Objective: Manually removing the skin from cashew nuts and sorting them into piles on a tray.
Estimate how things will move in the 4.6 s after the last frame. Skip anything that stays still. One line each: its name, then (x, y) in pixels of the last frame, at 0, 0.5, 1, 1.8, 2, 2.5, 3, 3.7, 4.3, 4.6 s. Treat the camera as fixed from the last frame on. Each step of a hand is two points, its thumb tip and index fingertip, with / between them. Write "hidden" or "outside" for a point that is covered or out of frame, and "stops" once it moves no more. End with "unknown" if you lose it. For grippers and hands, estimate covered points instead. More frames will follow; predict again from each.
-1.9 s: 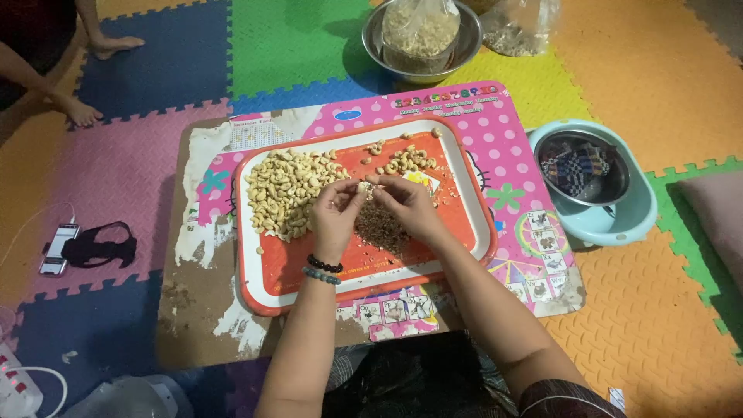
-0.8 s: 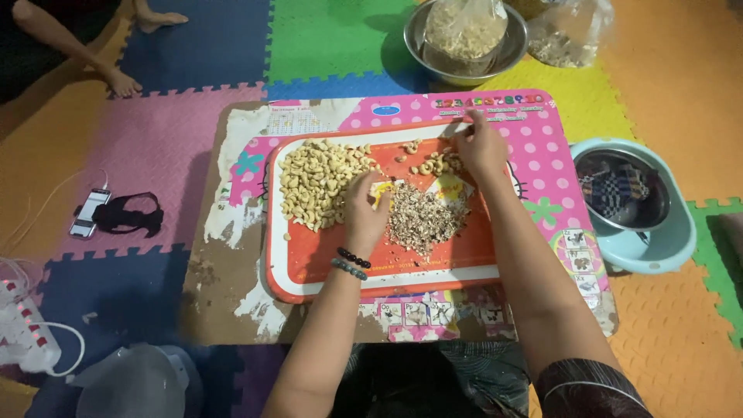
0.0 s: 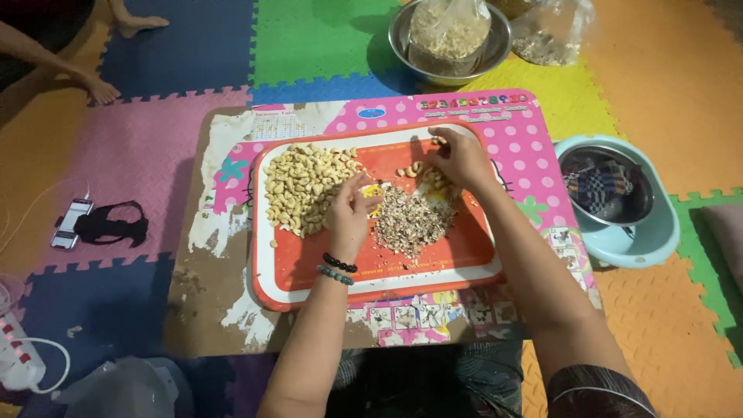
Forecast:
left hand: (360, 192)/(361, 171) (322, 185)/(287, 170) (402, 191)/(402, 178) (390, 196)/(383, 179) (391, 197)/(385, 180) stops
right hand: (432, 159)/(433, 131) (414, 177)/(407, 153) (403, 187)/(417, 152) (397, 199)/(397, 181) (395, 200)/(393, 184) (395, 201)/(395, 187) (404, 198)/(396, 186) stops

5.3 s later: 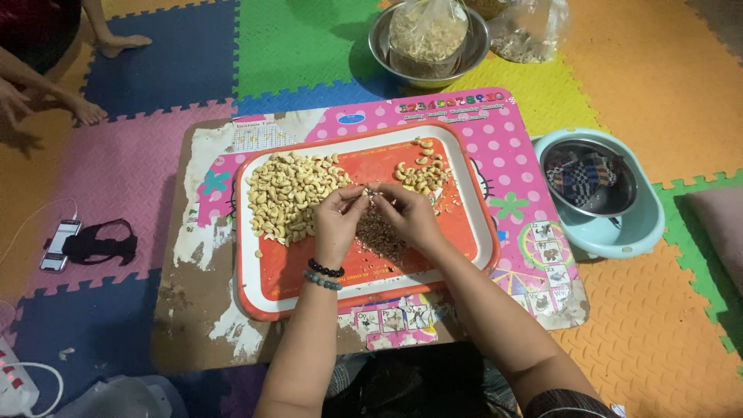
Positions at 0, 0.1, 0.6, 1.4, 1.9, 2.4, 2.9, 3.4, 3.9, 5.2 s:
small peeling knife: (373, 192) (373, 191) (372, 191) (372, 191) (371, 191) (373, 193) (371, 191) (369, 190) hidden (477, 219)
left hand: (367, 197)/(362, 188) (366, 196)/(362, 189) (367, 197)/(362, 192) (364, 192)/(361, 187) (366, 197)/(364, 191) (363, 195)/(363, 191) (364, 195)/(367, 194) (363, 193)/(368, 197) (368, 196)/(362, 187) (352, 195)/(343, 181)
right hand: (374, 200)/(372, 190) (375, 196)/(374, 185) (377, 197)/(374, 186) (377, 198)/(373, 184) (376, 202)/(375, 190) (372, 198)/(369, 183) (378, 191)/(374, 182) (378, 195)/(373, 186) (374, 196)/(373, 182) (418, 192)/(421, 154)

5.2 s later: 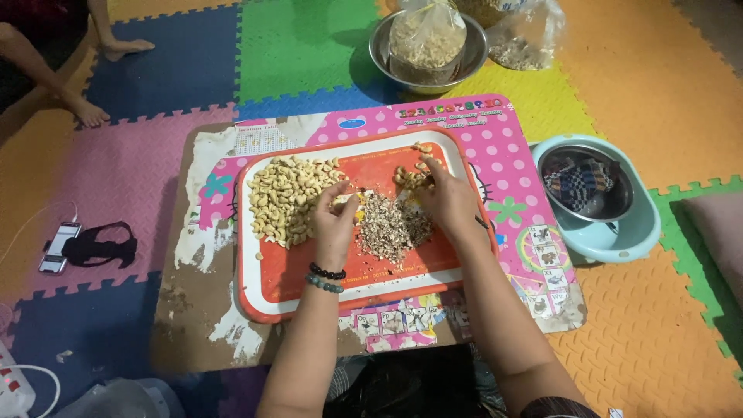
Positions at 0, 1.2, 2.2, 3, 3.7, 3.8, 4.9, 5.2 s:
small peeling knife: (479, 222) hidden (450, 229) (377, 197) (372, 198) (371, 198) (377, 197) (377, 196)
left hand: (354, 196)/(346, 183) (363, 197)/(367, 187) (368, 194)/(373, 190) (365, 196)/(366, 190) (356, 188)/(361, 191) (356, 188)/(362, 196) stops
right hand: (421, 193)/(424, 157) (378, 204)/(376, 186) (385, 204)/(377, 198) (378, 206)/(376, 193) (374, 211)/(371, 196) (374, 211)/(370, 195) (385, 206)/(378, 192) (381, 204)/(379, 192)

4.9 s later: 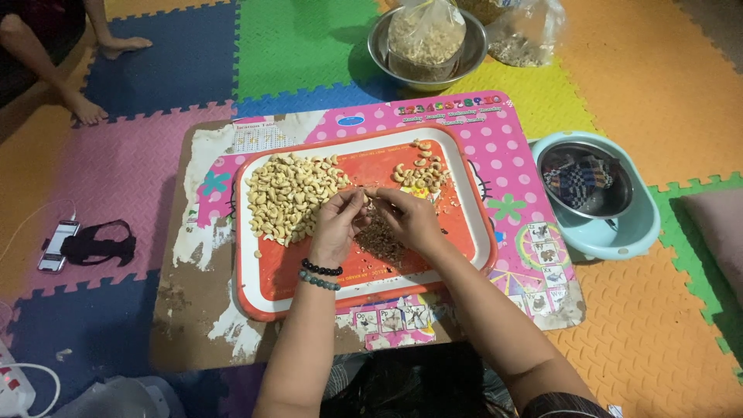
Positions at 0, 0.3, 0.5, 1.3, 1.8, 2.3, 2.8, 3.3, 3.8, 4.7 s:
small peeling knife: (374, 195) (374, 194) (373, 195) (373, 193) (374, 193) (374, 192) (374, 191) (371, 196) (377, 193) (491, 224)
right hand: (382, 204)/(375, 191) (377, 203)/(376, 191) (375, 206)/(376, 194) (376, 200)/(375, 188) (377, 200)/(376, 189) (380, 199)/(376, 189) (380, 195)/(376, 186) (379, 207)/(376, 195) (384, 199)/(379, 188) (436, 189)/(438, 159)

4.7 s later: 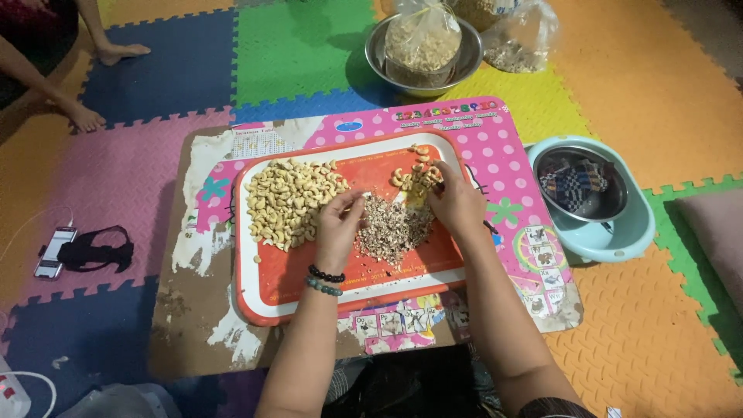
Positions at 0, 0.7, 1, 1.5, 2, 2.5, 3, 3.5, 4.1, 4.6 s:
small peeling knife: (490, 228) (438, 214) (415, 207) (374, 196) (375, 197) (376, 196) hidden hidden hidden (374, 196)
right hand: (435, 193)/(437, 163) (380, 203)/(375, 179) (378, 203)/(373, 184) (378, 205)/(377, 194) (375, 206)/(373, 193) (378, 205)/(379, 199) (377, 201)/(375, 187) (379, 200)/(377, 188) (375, 206)/(377, 186) (380, 203)/(378, 197)

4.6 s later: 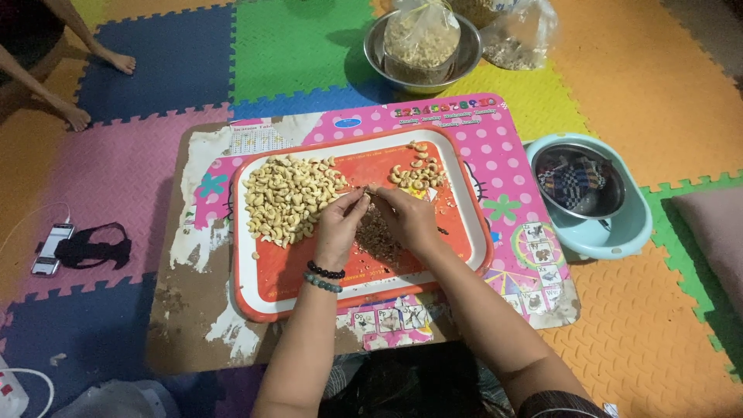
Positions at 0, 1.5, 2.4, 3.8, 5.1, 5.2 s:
small peeling knife: (371, 193) hidden (462, 227) (374, 194) stops
right hand: (377, 200)/(376, 194) (377, 196)/(375, 182) (407, 189)/(408, 156) (374, 201)/(373, 187) stops

